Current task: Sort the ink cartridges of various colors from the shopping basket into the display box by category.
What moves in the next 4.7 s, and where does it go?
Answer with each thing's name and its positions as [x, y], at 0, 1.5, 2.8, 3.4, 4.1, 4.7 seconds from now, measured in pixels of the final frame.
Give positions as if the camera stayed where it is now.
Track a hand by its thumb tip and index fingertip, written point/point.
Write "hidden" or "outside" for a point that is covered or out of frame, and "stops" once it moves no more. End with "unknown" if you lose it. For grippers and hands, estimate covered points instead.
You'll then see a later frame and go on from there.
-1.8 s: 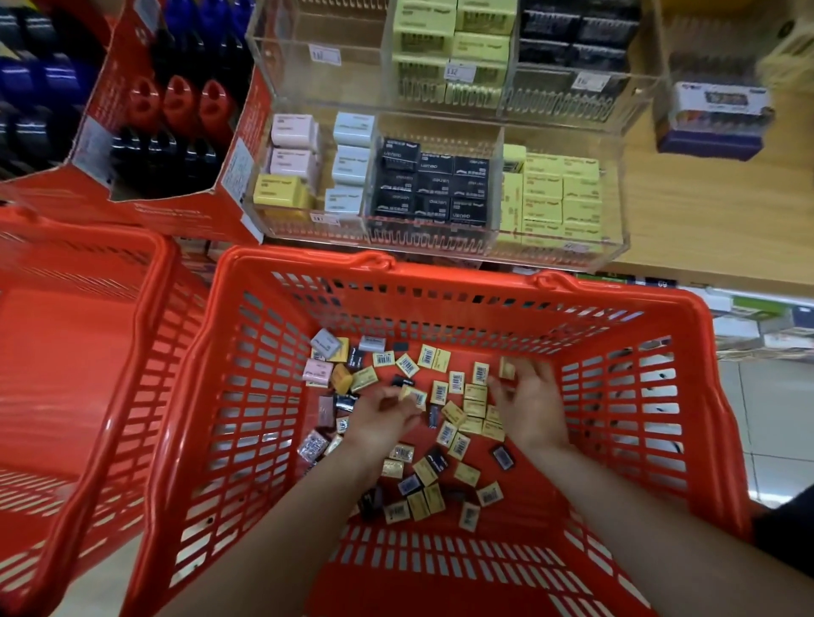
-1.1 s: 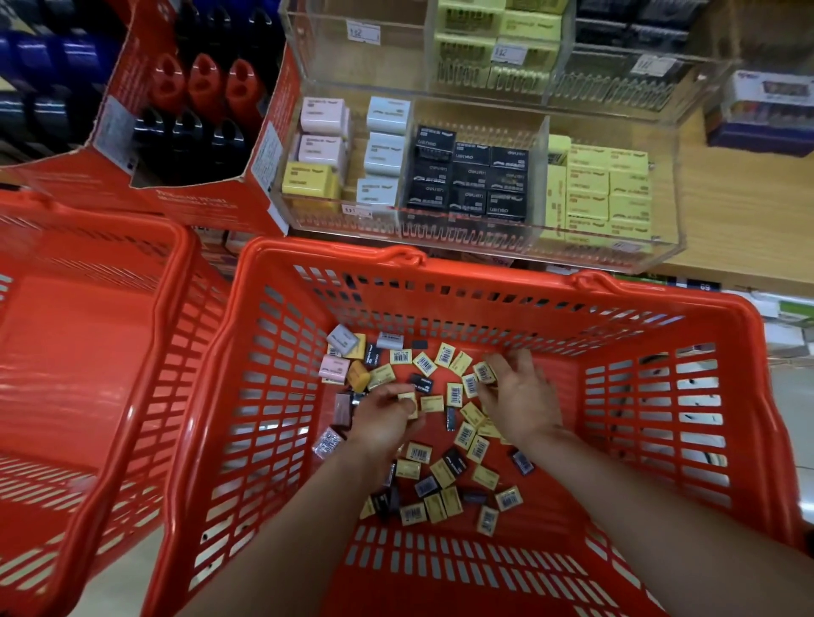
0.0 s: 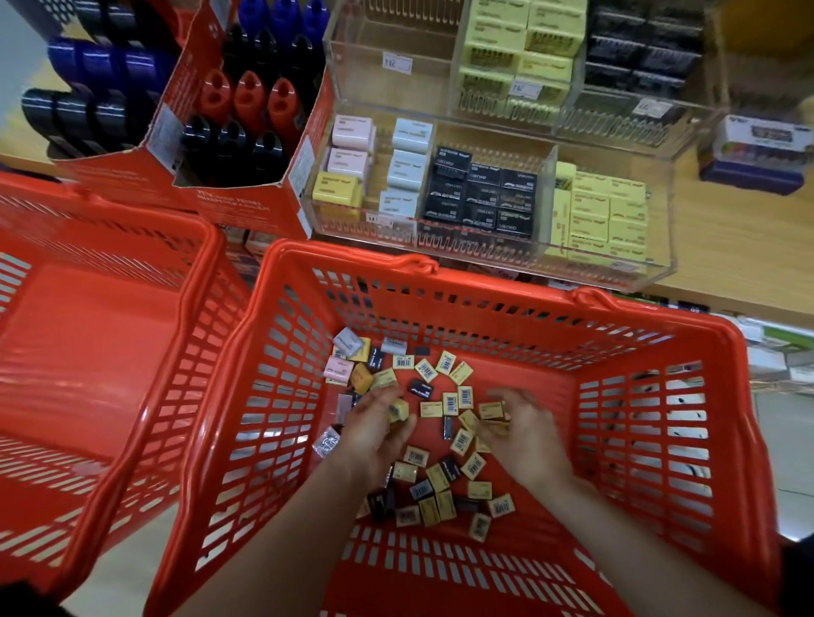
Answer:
bunch of small yellow boxes: [398, 410] [418, 417] [745, 377] [735, 239] [506, 202] [520, 212]
stack of small yellow boxes: [492, 411] [492, 429] outside outside [666, 184] [669, 176]
left hand: [407, 383]/[403, 385] [427, 388]/[423, 402] outside outside [561, 176]/[571, 141] [560, 242]/[561, 201]
right hand: [474, 419]/[483, 387] [491, 449]/[485, 384] outside outside [645, 189]/[661, 153] [658, 174]/[677, 142]

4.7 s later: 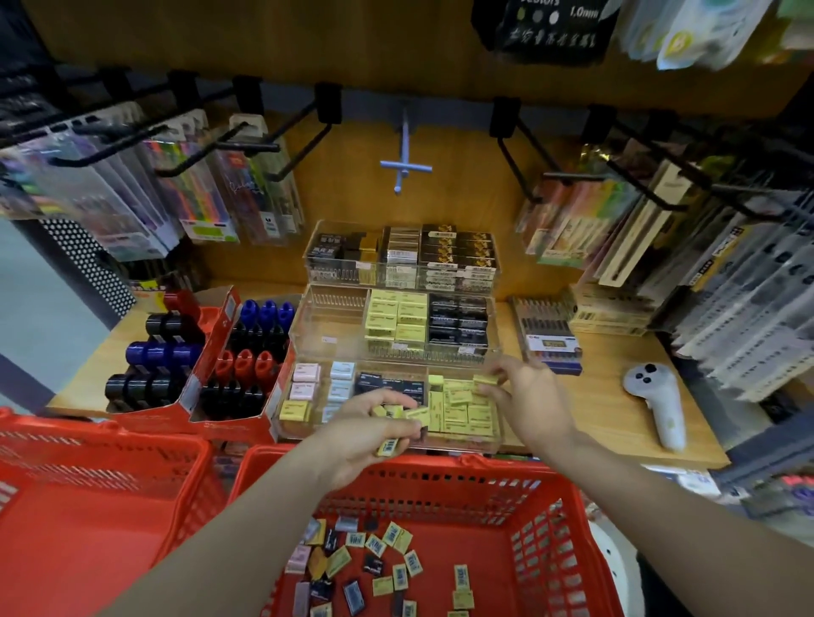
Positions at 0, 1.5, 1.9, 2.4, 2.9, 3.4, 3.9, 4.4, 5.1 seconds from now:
bunch of small yellow boxes: [398, 417] [393, 416] [393, 417] [393, 417] [394, 415] [406, 454] [388, 404] [352, 403] [371, 425]
stack of small yellow boxes: [483, 383] [450, 404] [456, 402] [454, 401] [457, 400] hidden hidden hidden hidden
small yellow box: hidden hidden hidden hidden hidden [460, 456] [479, 398] [452, 382] hidden
left hand: [421, 433]/[421, 408] [415, 430]/[412, 408] [414, 428]/[412, 408] [415, 430]/[412, 409] [418, 429]/[415, 405] [453, 463]/[452, 429] [407, 384]/[402, 352] [365, 376]/[370, 367] [393, 391]/[393, 378]
right hand: [477, 383]/[485, 364] [439, 409]/[430, 384] [457, 400]/[455, 381] [447, 395]/[450, 370] [468, 390]/[464, 370] [450, 431]/[443, 424] [480, 406]/[477, 393] [437, 393]/[443, 394] [398, 418]/[389, 393]

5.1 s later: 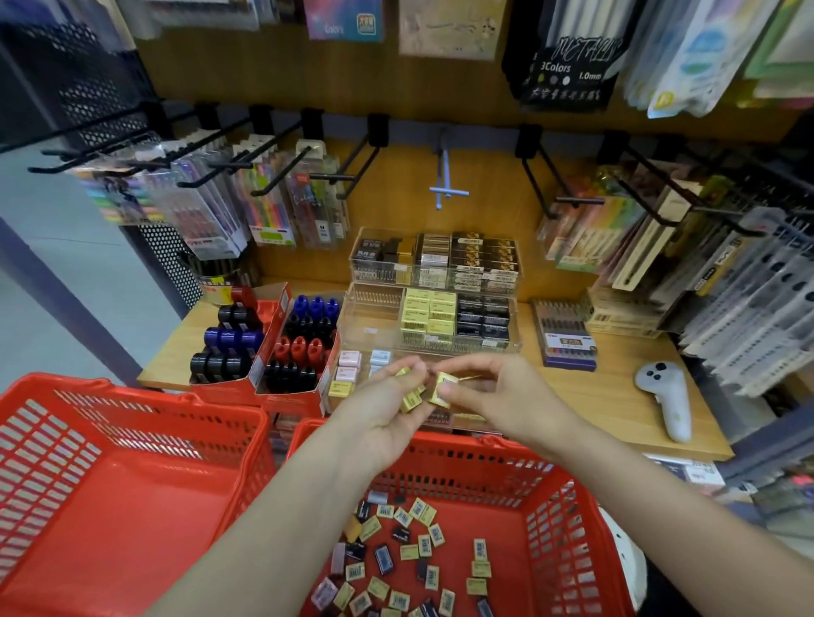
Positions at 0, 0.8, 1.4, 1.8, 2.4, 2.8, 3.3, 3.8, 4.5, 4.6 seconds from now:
bunch of small yellow boxes: [411, 396] [416, 389] [417, 375] [413, 379] [412, 396] [416, 379] [450, 365] [449, 359] [464, 367] [462, 373]
small yellow box: [443, 389] [447, 353] [468, 399] [470, 398] [471, 399] hidden hidden hidden hidden hidden
small yellow box: hidden hidden hidden hidden hidden hidden [484, 369] [499, 345] [488, 343] [488, 348]
left hand: [429, 369]/[429, 359] [443, 343]/[448, 352] [434, 365]/[433, 351] [428, 365]/[430, 353] [422, 381]/[427, 370] [449, 393]/[442, 371] [480, 379]/[469, 344] [463, 371]/[455, 347] [474, 385]/[461, 361] [473, 388]/[462, 368]
right hand: [434, 389]/[427, 369] [447, 362]/[452, 346] [456, 395]/[470, 395] [468, 391]/[469, 406] [470, 393]/[464, 398] [464, 396]/[465, 380] [474, 377]/[467, 365] [492, 361]/[493, 332] [483, 348]/[484, 337] [481, 350]/[482, 343]

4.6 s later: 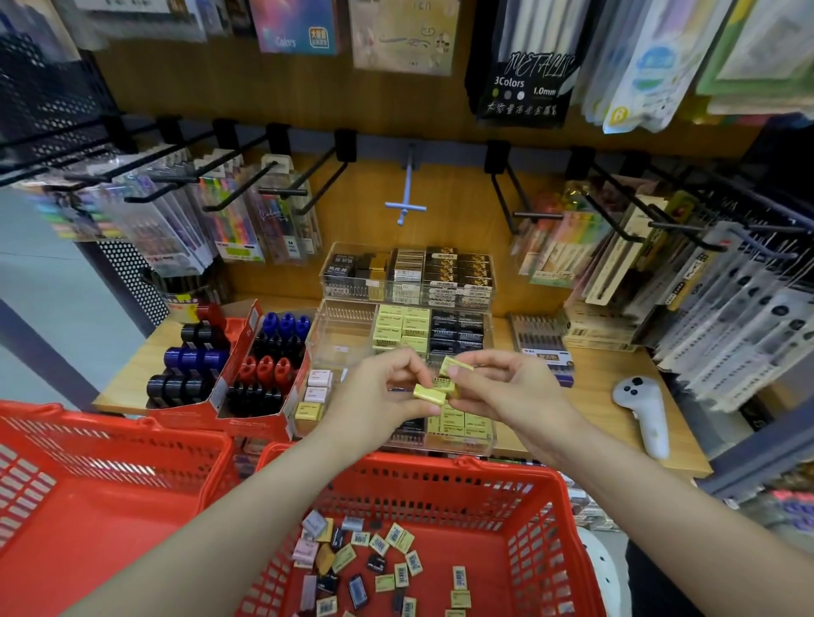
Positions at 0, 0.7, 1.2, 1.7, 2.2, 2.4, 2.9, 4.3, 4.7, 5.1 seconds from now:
bunch of small yellow boxes: [429, 394] [440, 367] [414, 368] [410, 372] [407, 393] [401, 390] [416, 389] hidden hidden hidden
small yellow box: [455, 368] [461, 359] [498, 393] [478, 400] hidden hidden hidden hidden hidden hidden
left hand: [440, 410]/[428, 389] [434, 369]/[440, 361] [406, 373]/[406, 364] [403, 376]/[404, 371] [414, 397]/[420, 382] [399, 402]/[404, 383] [403, 372]/[413, 394] [434, 425]/[445, 407] [432, 427]/[446, 405] [427, 427]/[437, 413]
right hand: [447, 369]/[450, 362] [452, 372]/[456, 348] [491, 403]/[496, 390] [475, 407]/[480, 390] [435, 387]/[431, 364] [457, 410]/[456, 389] [446, 403]/[446, 376] [445, 427]/[460, 414] [465, 418]/[454, 409] [465, 428]/[455, 421]

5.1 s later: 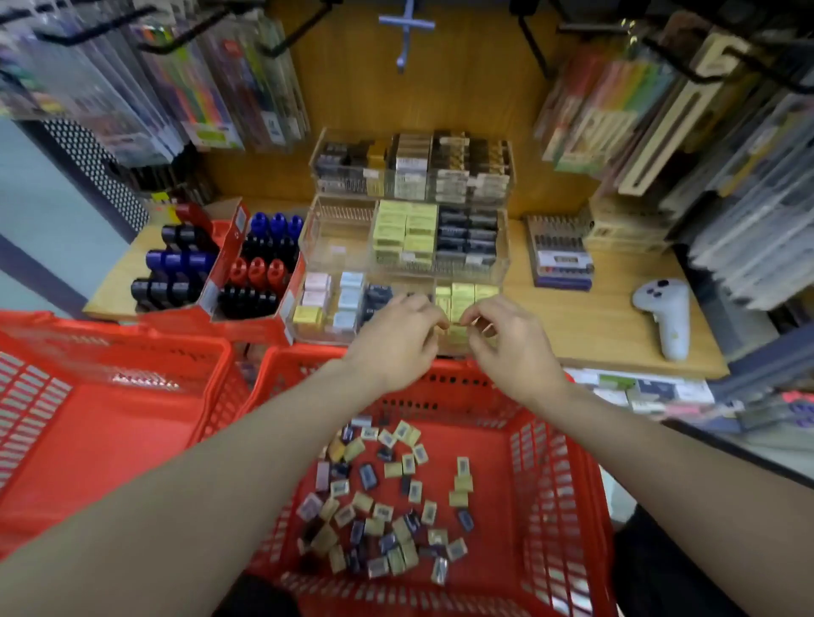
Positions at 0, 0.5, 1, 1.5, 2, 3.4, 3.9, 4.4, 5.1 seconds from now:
small black box: hidden [405, 489] [405, 489] [405, 489] [410, 487] [485, 265] [477, 277] [449, 296] [396, 292]
bunch of small yellow boxes: hidden hidden hidden [365, 479] [357, 486] [410, 244] [406, 266] [327, 291] [323, 295]
small yellow box: hidden hidden hidden hidden hidden [524, 266] [517, 277] [473, 299] [404, 300]
left hand: [434, 332]/[445, 318] [354, 528]/[357, 503] [376, 501]/[385, 492] [373, 469]/[380, 461] [357, 468]/[364, 468] [477, 261]/[449, 211] [461, 265]/[442, 243] [315, 274]/[341, 266] [318, 284]/[331, 279]
right hand: [474, 333]/[463, 326] [461, 522]/[475, 471] [445, 518]/[447, 481] [384, 505]/[394, 460] [401, 491]/[409, 479] [489, 286]/[493, 248] [476, 301]/[490, 258] [455, 299]/[454, 283] [410, 301]/[396, 290]

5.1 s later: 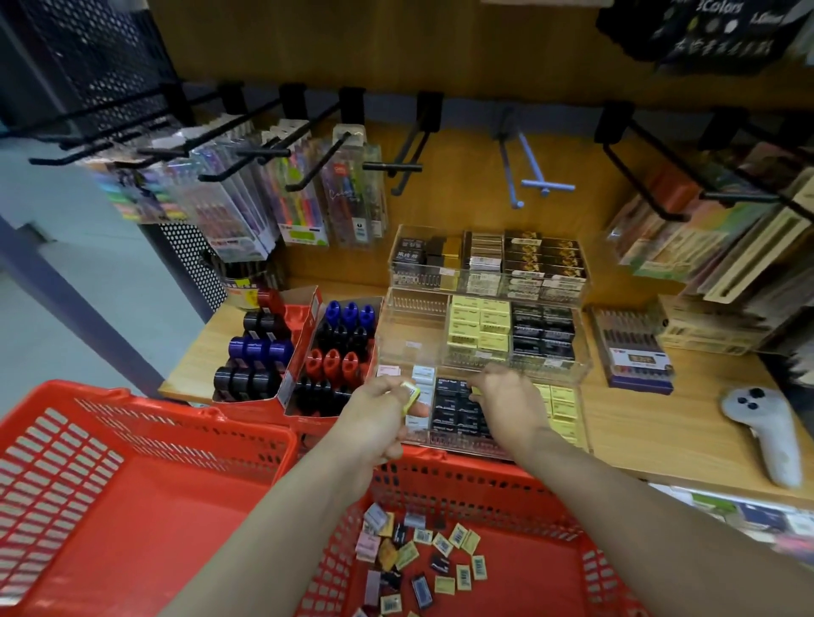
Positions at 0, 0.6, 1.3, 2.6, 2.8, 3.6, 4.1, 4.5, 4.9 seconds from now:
bunch of small yellow boxes: [408, 396] [457, 403] [527, 414] [478, 405] [478, 407] [480, 415] [491, 420] [503, 425] [521, 435]
small yellow box: [476, 393] [577, 408] [565, 409] [542, 407] [569, 402] [573, 421] [568, 423] hidden hidden
left hand: [404, 385]/[416, 379] [547, 400]/[553, 437] [561, 403]/[560, 417] [485, 406]/[479, 397] [483, 410]/[484, 406] [486, 419]/[487, 416] [496, 423]/[498, 417] [511, 420]/[503, 411] [545, 441]/[532, 427]
right hand: [483, 395]/[467, 382] [563, 427]/[565, 371] [566, 399]/[553, 399] [523, 416]/[528, 386] [566, 411]/[565, 381] [581, 430]/[567, 406] [555, 435]/[559, 403] [530, 434]/[529, 400] [541, 414]/[522, 421]

